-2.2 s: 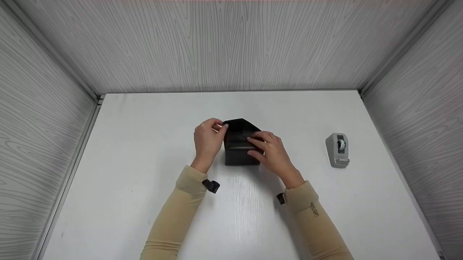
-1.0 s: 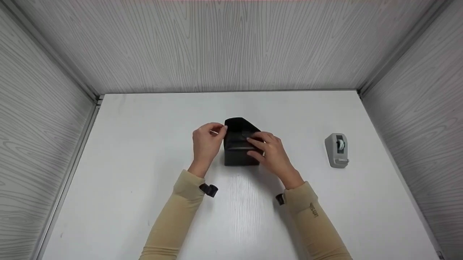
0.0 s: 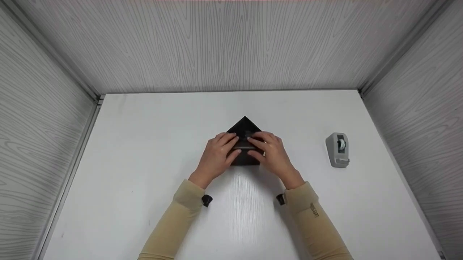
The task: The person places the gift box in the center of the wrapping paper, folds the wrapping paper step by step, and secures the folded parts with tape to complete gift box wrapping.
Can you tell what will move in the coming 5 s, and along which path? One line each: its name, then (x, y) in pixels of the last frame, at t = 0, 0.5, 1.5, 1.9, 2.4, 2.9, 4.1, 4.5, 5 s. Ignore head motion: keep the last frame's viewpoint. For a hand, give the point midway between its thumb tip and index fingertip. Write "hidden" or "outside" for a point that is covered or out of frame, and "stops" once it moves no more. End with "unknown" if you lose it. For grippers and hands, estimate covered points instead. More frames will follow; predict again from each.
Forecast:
left hand: (237, 141) (239, 142) (230, 148) (237, 144) (240, 140) (240, 139) (228, 129) (229, 126) (231, 127)

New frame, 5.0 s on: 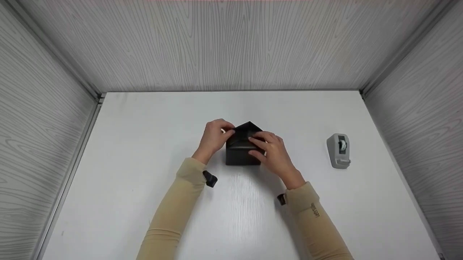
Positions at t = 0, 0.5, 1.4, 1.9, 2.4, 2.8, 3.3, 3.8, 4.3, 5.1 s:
left hand: (232, 127) (234, 125) (240, 121) (240, 120) (243, 119) (243, 118) (233, 126) (231, 127) (230, 128) (232, 133)

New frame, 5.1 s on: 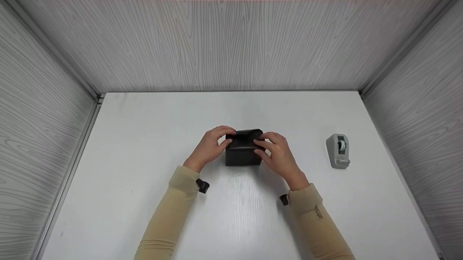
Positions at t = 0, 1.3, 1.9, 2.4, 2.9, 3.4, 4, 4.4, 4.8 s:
left hand: (231, 134) (239, 144) (239, 144) (239, 144) stops
right hand: (251, 142) (253, 140) (250, 141) (249, 142) (249, 142) (249, 143) (282, 136) (326, 139) (342, 151)

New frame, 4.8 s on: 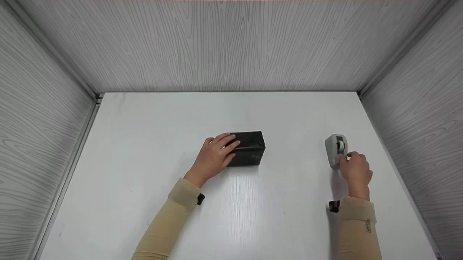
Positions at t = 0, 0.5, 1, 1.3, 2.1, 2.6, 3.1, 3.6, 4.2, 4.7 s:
strip of clear tape: hidden hidden hidden hidden (344, 162) (344, 166) (344, 166) (344, 167) (336, 168) (277, 164)
right hand: (341, 151) (341, 154) (342, 153) (343, 150) (343, 161) (341, 165) (340, 165) (343, 167) (330, 166) (276, 159)

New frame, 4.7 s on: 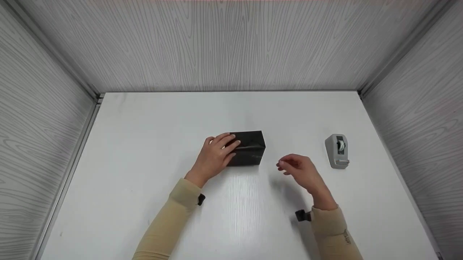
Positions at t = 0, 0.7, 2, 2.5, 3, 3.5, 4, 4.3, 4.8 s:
strip of clear tape: (278, 164) (245, 143) (245, 148) stops
right hand: (276, 159) (242, 145) (241, 150) (240, 148) (240, 147) (239, 151) (241, 155) (245, 155) (255, 140)

